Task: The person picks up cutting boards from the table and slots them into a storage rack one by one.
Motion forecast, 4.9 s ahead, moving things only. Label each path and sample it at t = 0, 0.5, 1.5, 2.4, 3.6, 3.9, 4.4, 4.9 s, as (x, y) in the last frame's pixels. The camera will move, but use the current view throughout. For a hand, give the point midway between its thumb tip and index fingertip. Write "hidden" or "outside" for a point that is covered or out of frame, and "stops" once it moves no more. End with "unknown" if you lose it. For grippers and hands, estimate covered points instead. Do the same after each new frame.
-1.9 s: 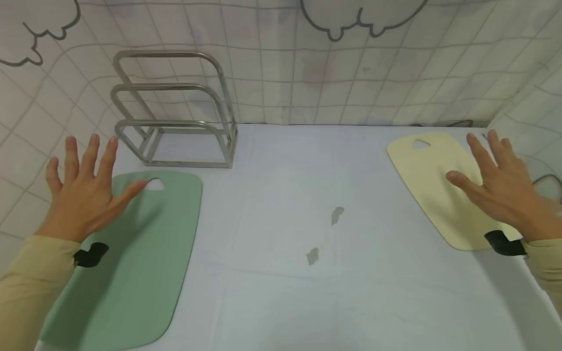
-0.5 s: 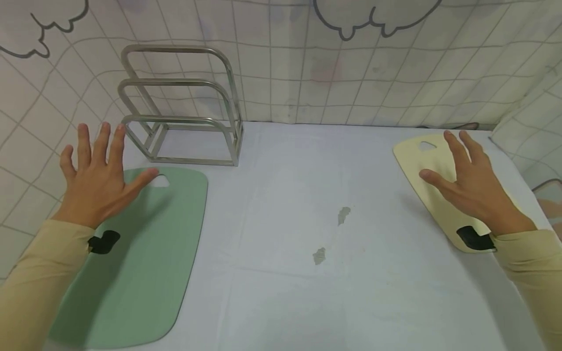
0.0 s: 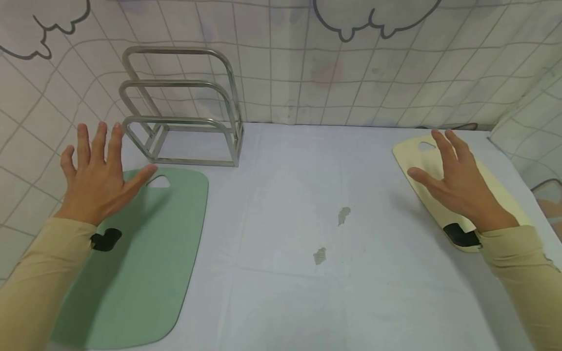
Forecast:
left hand: (139, 147) (137, 140) (140, 134) (138, 131) (130, 127) (130, 126) (132, 123) (134, 118)
right hand: (417, 151) (401, 149) (360, 148) (315, 150) (282, 140) (272, 139) (256, 137) (242, 133)

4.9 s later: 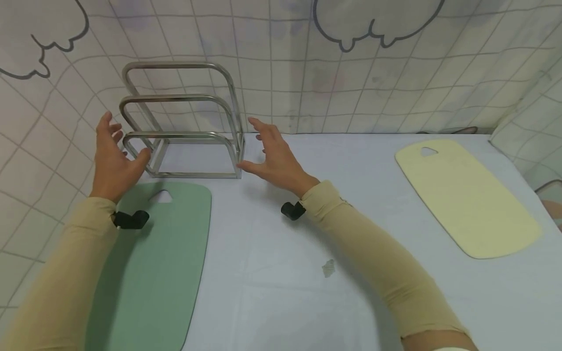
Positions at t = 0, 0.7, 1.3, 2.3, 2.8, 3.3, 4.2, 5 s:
left hand: (134, 132) (137, 132) (138, 134) (141, 136) (142, 138) (145, 139) (150, 145) (153, 146)
right hand: (244, 143) (232, 135) (228, 131) (230, 147) (230, 147) (230, 150) (233, 152) (236, 153)

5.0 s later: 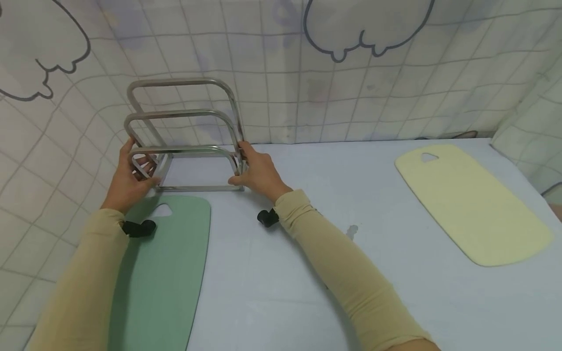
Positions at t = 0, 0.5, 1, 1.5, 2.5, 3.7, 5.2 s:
metal cutting board rack: (185, 137) (186, 137) (186, 137) (188, 137) (191, 137) (198, 137) (200, 137)
left hand: (153, 159) (152, 159) (155, 159) (156, 160) (159, 161) (163, 158) (167, 159)
right hand: (234, 163) (235, 164) (236, 164) (237, 164) (240, 163) (245, 157) (248, 157)

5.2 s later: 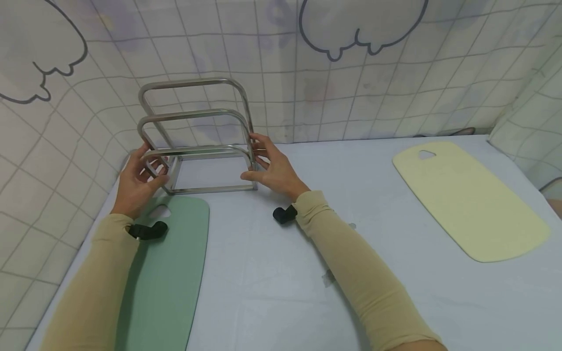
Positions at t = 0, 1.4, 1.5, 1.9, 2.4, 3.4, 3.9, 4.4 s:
metal cutting board rack: (198, 137) (203, 137) (204, 137) (210, 137) (212, 137) (216, 137) (219, 136) (222, 137)
left hand: (165, 160) (171, 163) (173, 163) (176, 161) (178, 162) (182, 161) (184, 162) (188, 162)
right hand: (246, 157) (251, 157) (252, 157) (257, 157) (259, 157) (263, 157) (266, 157) (270, 157)

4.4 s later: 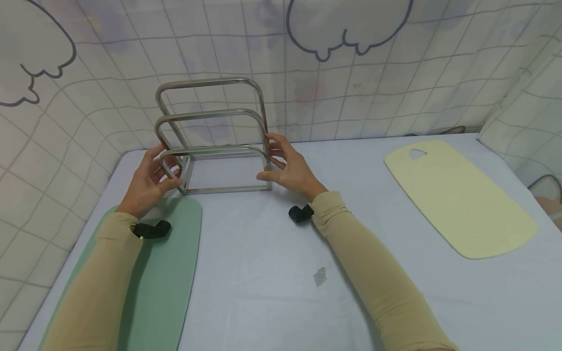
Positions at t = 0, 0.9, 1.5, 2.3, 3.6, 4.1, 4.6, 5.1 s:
metal cutting board rack: (213, 137) (219, 138) (223, 137) (228, 137) (234, 137) (236, 138) (241, 137) (244, 137)
left hand: (179, 163) (185, 164) (190, 163) (193, 163) (197, 163) (200, 163) (206, 162) (208, 163)
right hand: (261, 157) (267, 158) (271, 158) (275, 158) (280, 159) (283, 159) (288, 158) (291, 159)

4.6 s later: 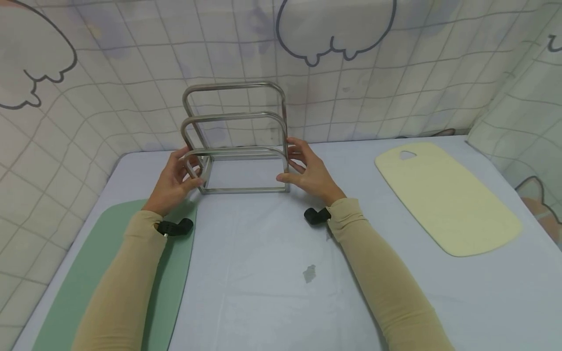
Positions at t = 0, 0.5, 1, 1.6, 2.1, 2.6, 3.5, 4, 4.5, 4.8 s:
metal cutting board rack: (235, 139) (238, 139) (244, 140) (249, 139) (254, 139) (259, 139) (270, 139) (273, 139) stops
left hand: (201, 164) (204, 164) (210, 164) (214, 163) (218, 163) (223, 163) (232, 164) (234, 164) stops
right hand: (281, 159) (284, 160) (290, 159) (294, 159) (299, 159) (304, 160) (314, 161) (316, 162) stops

